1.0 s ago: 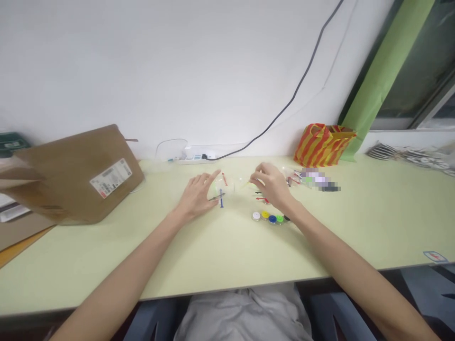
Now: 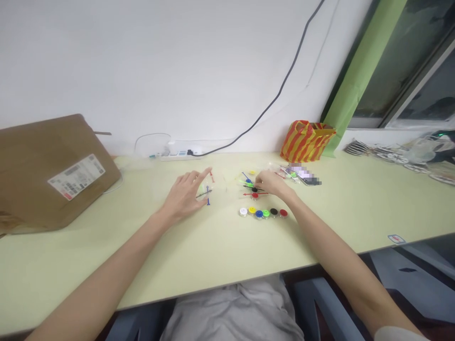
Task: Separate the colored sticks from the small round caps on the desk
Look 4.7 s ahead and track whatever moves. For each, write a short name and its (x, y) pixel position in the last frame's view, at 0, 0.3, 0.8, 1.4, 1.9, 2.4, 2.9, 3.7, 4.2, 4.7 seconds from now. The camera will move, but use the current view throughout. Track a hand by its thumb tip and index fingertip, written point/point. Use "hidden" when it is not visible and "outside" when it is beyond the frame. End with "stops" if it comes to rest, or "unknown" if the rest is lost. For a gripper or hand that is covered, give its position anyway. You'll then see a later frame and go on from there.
green stick with round cap: (250, 186) (249, 176) (230, 181) (205, 197) (199, 202) stops
blue stick with round cap: (247, 180) (247, 180) (247, 180) (247, 180) (247, 180) (241, 181) (218, 190) (212, 195) (204, 200) (204, 200)
black stick with round cap: (254, 189) (254, 189) (254, 189) (254, 189) (254, 189) (254, 189) (254, 189) (254, 189) (254, 189) (251, 175)
left hand: (206, 195)/(211, 169) (205, 196)/(212, 169) (206, 198)/(211, 169) (210, 199)/(218, 172) (206, 198)/(214, 170) (207, 198)/(214, 171) (207, 199)/(211, 176) (213, 205)/(220, 186) (210, 204)/(215, 182) (207, 208)/(213, 184)
right hand: (257, 187)/(258, 190) (254, 172)/(255, 177) (237, 174)/(235, 178) (217, 189)/(217, 194) (257, 178)/(244, 171) (250, 181)/(249, 182) (234, 183)/(234, 187) (224, 189)/(224, 191) (258, 184)/(255, 184) (262, 175)/(255, 179)

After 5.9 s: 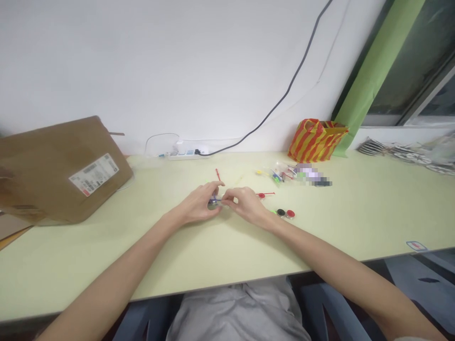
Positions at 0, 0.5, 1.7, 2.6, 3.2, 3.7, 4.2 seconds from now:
clear plastic bag: (218, 202) (216, 197) (216, 182) (221, 183) (219, 180) (222, 182) (223, 187)
green stick with round cap: hidden hidden hidden (203, 189) (202, 188) (205, 192) (209, 197)
black stick with round cap: (214, 202) (212, 198) (205, 180) (209, 184) (206, 182) (208, 185) (213, 189)
red stick with round cap: (262, 195) (262, 195) (262, 194) (229, 181) (228, 179) (232, 176) (224, 186)
left hand: (218, 207)/(225, 188) (214, 203)/(222, 184) (199, 189)/(211, 172) (207, 191)/(215, 171) (208, 188)/(213, 169) (212, 192)/(219, 172) (216, 197)/(227, 179)
right hand: (224, 201)/(223, 204) (223, 196)/(220, 201) (267, 201)/(270, 199) (240, 180)/(236, 185) (245, 181)/(234, 186) (247, 176)/(237, 179) (238, 184)/(231, 186)

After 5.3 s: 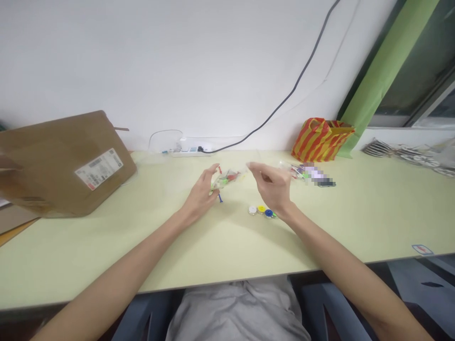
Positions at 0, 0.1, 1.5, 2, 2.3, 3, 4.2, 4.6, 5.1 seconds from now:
clear plastic bag: (230, 177) (233, 179) (225, 198) (230, 204) (226, 203) (227, 202) (228, 214) (228, 221) (235, 213)
green stick with round cap: (223, 182) (226, 184) (231, 213) (236, 213) (228, 213) (231, 211) (234, 222) (233, 230) (243, 218)
blue stick with round cap: hidden hidden (213, 206) (217, 206) (213, 206) (214, 205) (215, 216) (214, 224) (223, 218)
black stick with round cap: (230, 180) (231, 180) (221, 211) (225, 211) (219, 212) (222, 210) (223, 221) (222, 230) (233, 221)
red stick with round cap: (232, 177) (236, 179) (227, 203) (229, 203) (223, 205) (227, 203) (229, 212) (229, 218) (236, 210)
left hand: (215, 191)/(220, 165) (218, 193)/(223, 166) (218, 176)/(222, 176) (217, 179)/(222, 178) (215, 180)/(220, 182) (220, 177)/(221, 173) (228, 184)/(223, 171) (233, 191)/(230, 195) (230, 183)/(230, 187)
right hand: (255, 168)/(247, 168) (254, 166)/(248, 167) (236, 182)/(234, 181) (243, 179)/(238, 182) (242, 182)/(236, 186) (240, 176)/(236, 176) (232, 183)/(234, 186) (226, 190)/(232, 196) (235, 181)/(239, 187)

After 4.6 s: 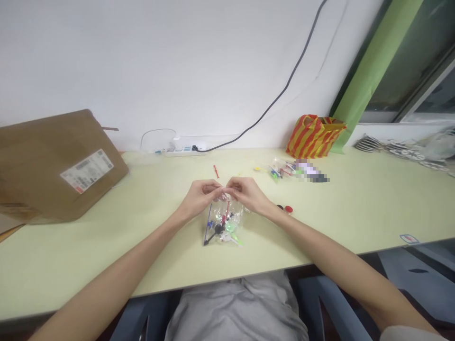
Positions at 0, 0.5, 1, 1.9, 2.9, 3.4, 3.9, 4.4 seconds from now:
clear plastic bag: (224, 221) (231, 212) (216, 202) (295, 156) (284, 168) stops
green stick with round cap: (230, 229) (239, 216) (222, 213) hidden hidden hidden hidden hidden
blue stick with round cap: (210, 224) (219, 218) (203, 207) hidden hidden hidden hidden hidden
black stick with round cap: (218, 229) (229, 220) (212, 212) hidden hidden hidden hidden hidden
red stick with round cap: (225, 217) (232, 209) (216, 202) hidden hidden hidden hidden hidden
left hand: (228, 190)/(226, 194) (225, 182)/(225, 186) (215, 176)/(214, 179) (219, 180)/(217, 186) (220, 183)/(218, 189) (223, 184)/(220, 190) (222, 185)/(220, 191) (211, 181)/(211, 188)
right hand: (222, 190)/(228, 195) (231, 180)/(235, 186) (221, 183)/(222, 190) (300, 141)/(298, 145) (322, 160)/(316, 162) (328, 166)/(326, 169) (329, 165)/(328, 165) (298, 154)/(293, 149)

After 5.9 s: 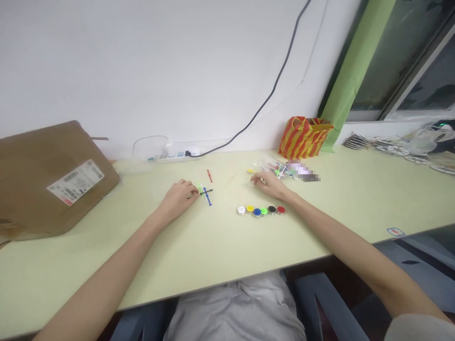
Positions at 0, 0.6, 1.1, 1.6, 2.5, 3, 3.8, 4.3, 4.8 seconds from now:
right hand: (261, 183)/(252, 184) (260, 184)/(251, 184) (316, 155)/(311, 154) unknown

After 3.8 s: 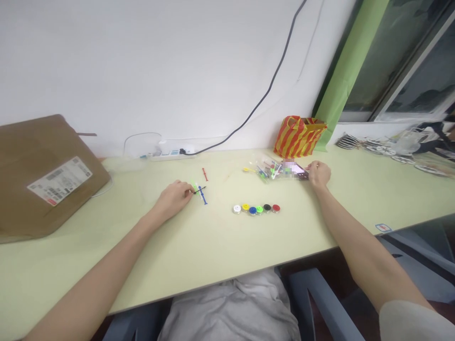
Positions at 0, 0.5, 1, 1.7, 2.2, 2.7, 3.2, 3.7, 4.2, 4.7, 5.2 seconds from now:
short black stick: (200, 189) (200, 189) (200, 189) (196, 190) (191, 196) stops
empty clear plastic bag: hidden hidden hidden (147, 197) (147, 197) (159, 191) (162, 189) (194, 198) (178, 190) stops
left hand: (193, 193)/(194, 195) (192, 193)/(194, 195) (192, 193)/(195, 195) (191, 194)/(195, 193) (167, 186)/(159, 184) (158, 194)/(161, 191) (164, 188)/(170, 181) (205, 190)/(211, 191) (186, 177)/(184, 180) (180, 175)/(181, 185) (185, 176)/(184, 186)
right hand: (314, 164)/(306, 168) (318, 166)/(310, 167) (314, 171)/(312, 168) (294, 154)/(288, 154) (245, 169)/(238, 171) (248, 174)/(243, 178) (237, 204)/(235, 205) (224, 204)/(226, 206) (194, 185)/(190, 185) (199, 189)/(195, 190) (196, 187)/(195, 187)

